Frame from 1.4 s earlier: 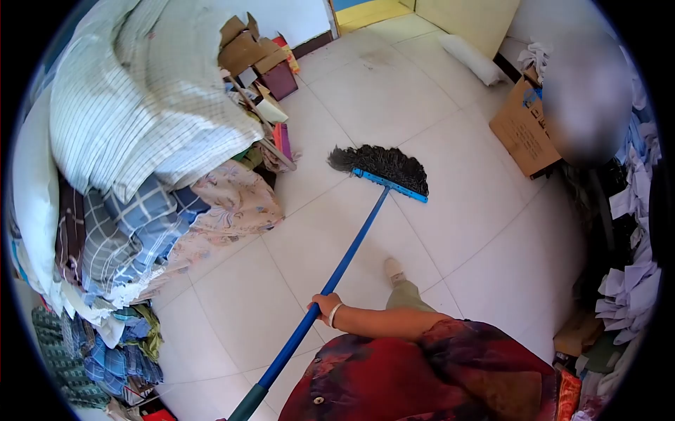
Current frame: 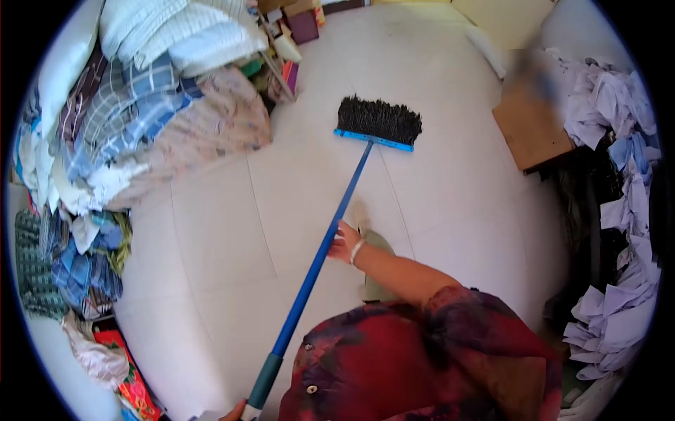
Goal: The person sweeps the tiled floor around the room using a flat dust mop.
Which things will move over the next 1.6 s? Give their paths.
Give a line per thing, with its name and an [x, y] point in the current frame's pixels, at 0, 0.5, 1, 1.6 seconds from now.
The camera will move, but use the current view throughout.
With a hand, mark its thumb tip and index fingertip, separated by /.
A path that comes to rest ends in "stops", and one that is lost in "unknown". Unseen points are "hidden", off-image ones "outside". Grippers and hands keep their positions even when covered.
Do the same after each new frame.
blue-handled mop with dark head: [344, 205] [359, 260] [465, 197] [506, 225]
left hand: outside/[245, 403] outside outside [513, 351]/[507, 347]
right hand: [337, 227]/[330, 235] [325, 299]/[325, 299] [433, 237]/[431, 239] [485, 194]/[483, 194]

